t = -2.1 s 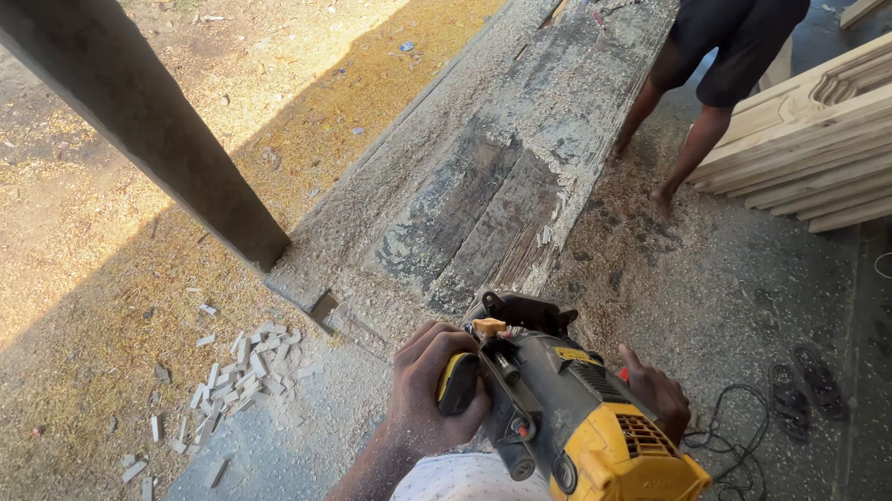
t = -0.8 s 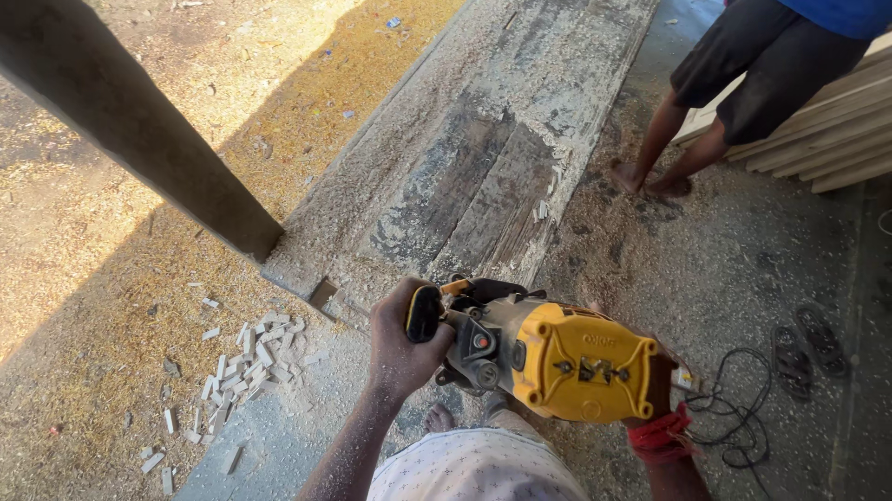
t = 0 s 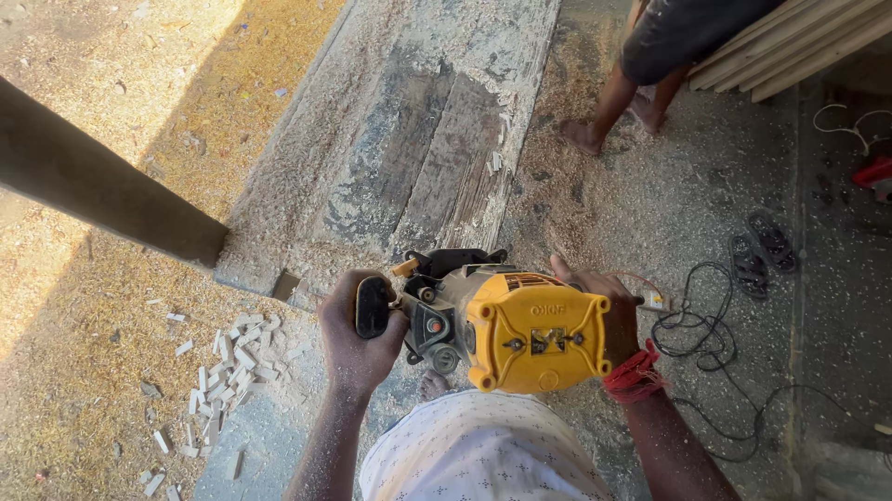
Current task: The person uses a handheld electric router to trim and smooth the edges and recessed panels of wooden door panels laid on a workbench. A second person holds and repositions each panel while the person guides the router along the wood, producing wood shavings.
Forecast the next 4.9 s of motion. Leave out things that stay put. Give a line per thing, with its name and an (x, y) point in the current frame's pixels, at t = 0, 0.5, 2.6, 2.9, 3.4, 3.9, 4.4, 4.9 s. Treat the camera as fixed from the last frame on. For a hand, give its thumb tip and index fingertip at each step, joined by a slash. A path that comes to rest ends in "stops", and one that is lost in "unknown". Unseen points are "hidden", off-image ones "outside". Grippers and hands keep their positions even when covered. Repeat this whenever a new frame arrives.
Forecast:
yellow and black electric router: (502, 326) (521, 340) (565, 267) (607, 258) (572, 232) (455, 91) (424, 55) (421, 44)
left hand: (392, 313)/(388, 289) (402, 328)/(394, 303) (529, 287)/(494, 274) (508, 275)/(487, 255) (471, 215)/(458, 196) (395, 74)/(390, 73) (376, 43)/(371, 44) (369, 32)/(368, 33)

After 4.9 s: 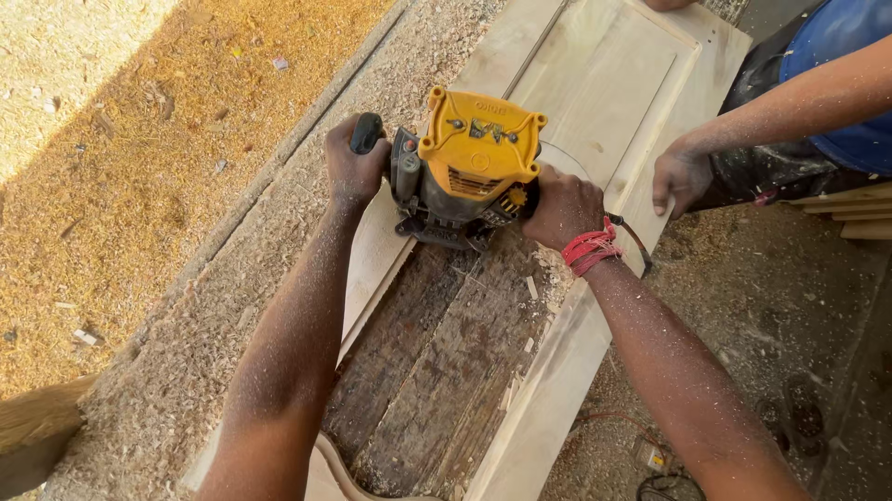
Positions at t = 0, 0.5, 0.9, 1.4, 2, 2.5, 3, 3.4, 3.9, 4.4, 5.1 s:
yellow and black electric router: (463, 170) (471, 152) (498, 165) (565, 185) (607, 244) (608, 270) (546, 397) (493, 489) outside (390, 500) (313, 413)
left hand: (383, 138)/(381, 135) (394, 117)/(391, 113) (421, 138)/(414, 136) (493, 149)/(487, 145) (541, 201)/(526, 197) (541, 230)/(529, 222) (463, 370)/(452, 353) (405, 474)/(395, 451) (388, 495)/(379, 478) (290, 499)/(282, 488) (213, 416)/(209, 400)
right hand: (524, 206)/(540, 184) (531, 188)/(550, 178) (554, 196)/(571, 184) (613, 227)/(624, 207) (649, 283)/(663, 264) (645, 308)/(662, 288) (585, 424)/(611, 399) outside/(567, 481) outside/(559, 496) (454, 496)/(477, 465) (388, 409)/(415, 397)

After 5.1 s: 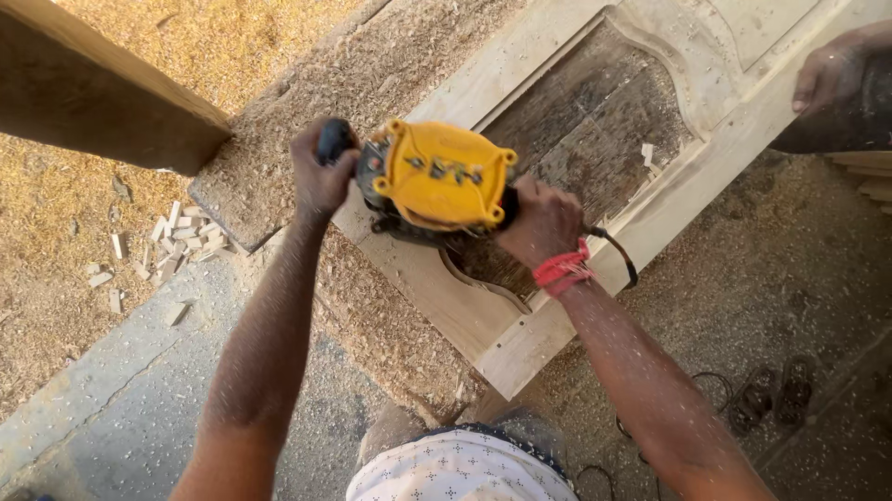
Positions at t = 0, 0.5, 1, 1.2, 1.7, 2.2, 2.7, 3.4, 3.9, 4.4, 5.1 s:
yellow and black electric router: (433, 181) (429, 170) (505, 109) (537, 83) (618, 21) outside (582, 311) outside outside outside outside
left hand: (360, 146)/(356, 134) (354, 138)/(349, 128) (435, 65)/(429, 60) (468, 36)/(461, 28) outside outside (493, 279)/(491, 253) outside outside outside outside
right hand: (489, 206)/(518, 201) (502, 190)/(522, 185) (561, 141)/(581, 135) (583, 121)/(607, 106) (643, 72)/(670, 53) (669, 43)/(686, 25) (632, 299)/(656, 263) (599, 465)/(630, 434) (604, 481)/(635, 455) (604, 499)/(640, 488) (585, 492)/(617, 471)

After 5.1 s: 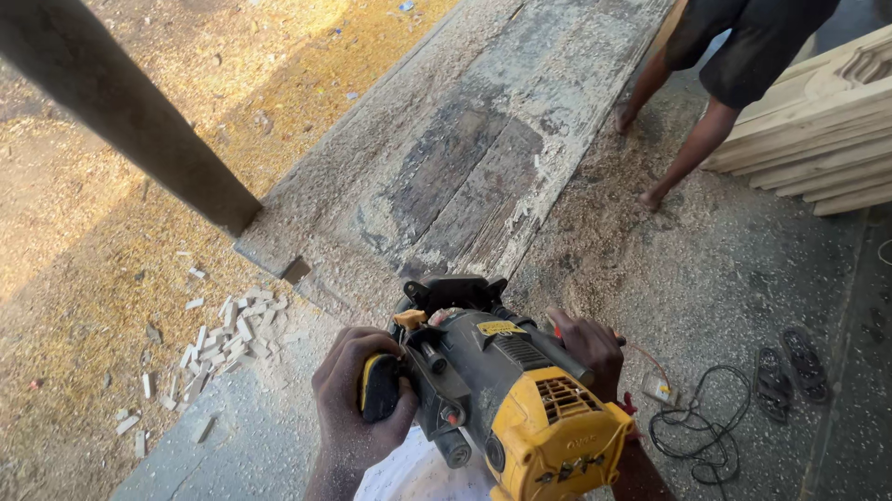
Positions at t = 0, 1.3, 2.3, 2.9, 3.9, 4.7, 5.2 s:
yellow and black electric router: (510, 390) (502, 390) (506, 396) (506, 399) (504, 420) (492, 429) (493, 421)
left hand: (402, 380)/(394, 348) (394, 377)/(386, 345) (396, 381)/(390, 349) (397, 385)/(392, 353) (391, 415)/(386, 381) (372, 427)/(362, 397) (374, 419)/(363, 389)
right hand: (543, 334)/(556, 308) (535, 342)/(549, 310) (536, 351)/(552, 315) (534, 353)/(550, 318) (531, 364)/(548, 329) (524, 364)/(538, 327) (523, 362)/(532, 324)

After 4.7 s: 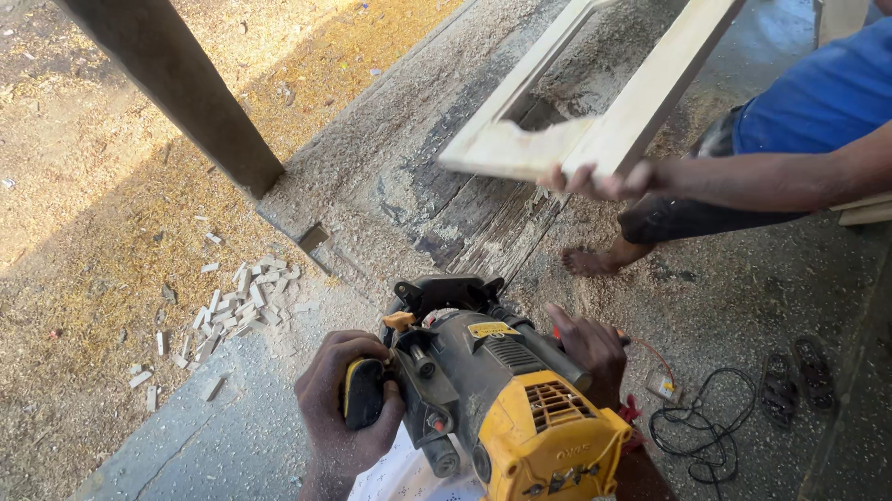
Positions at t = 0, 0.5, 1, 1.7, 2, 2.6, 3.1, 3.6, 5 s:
yellow and black electric router: (505, 395) (506, 388) (525, 356) (537, 146) (531, 84) (529, 68) (531, 56) (551, 70) (625, 126)
left hand: (390, 381)/(381, 351) (391, 373)/(383, 343) (422, 326)/(418, 297) (480, 111)/(474, 101) (486, 62)/(484, 57) (485, 45)/(481, 46) (485, 36)/(482, 37) (505, 49)/(502, 51) (582, 91)/(575, 90)
right hand: (538, 339)/(555, 303) (537, 337)/(549, 299) (559, 320)/(574, 282) (578, 166)/(590, 132) (566, 107)/(578, 88) (568, 91)/(576, 82) (567, 87)/(575, 77) (583, 95)/(597, 87) (641, 159)/(651, 150)

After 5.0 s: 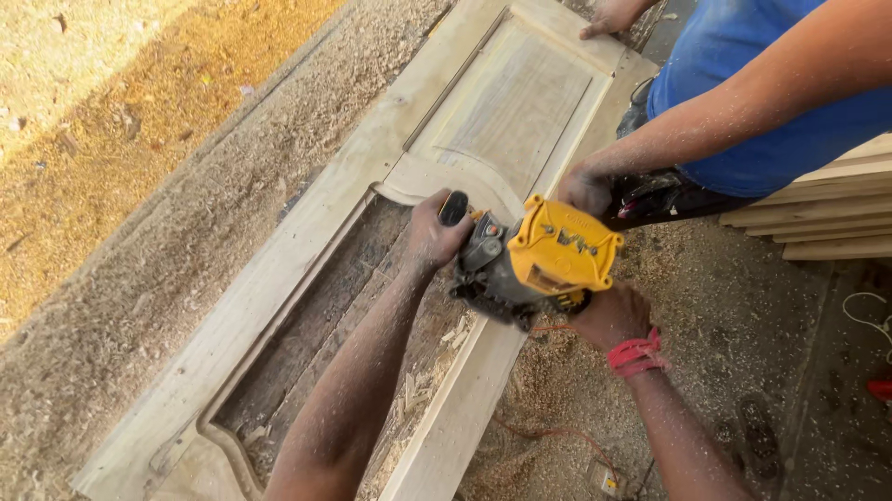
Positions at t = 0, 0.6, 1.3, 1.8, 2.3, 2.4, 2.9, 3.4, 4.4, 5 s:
yellow and black electric router: (537, 262) (478, 363) outside (373, 497) (272, 490) (264, 483) (212, 424) (233, 386) (377, 184) (393, 218)
left hand: (471, 216)/(462, 209) (400, 322)/(392, 309) (307, 480)/(302, 457) (269, 479)/(262, 460) (170, 473)/(165, 461) (164, 463)/(160, 451) (122, 397)/(123, 382) (151, 358)/(150, 343) (301, 152)/(304, 140) (314, 186)/(314, 182)
right hand: (561, 302)/(576, 286) (518, 396)/(541, 374) outside outside/(453, 496) outside/(372, 479) (331, 490)/(364, 469) (289, 433)/(320, 423) (312, 402)/(336, 389) (430, 222)/(447, 207) (452, 248)/(467, 226)

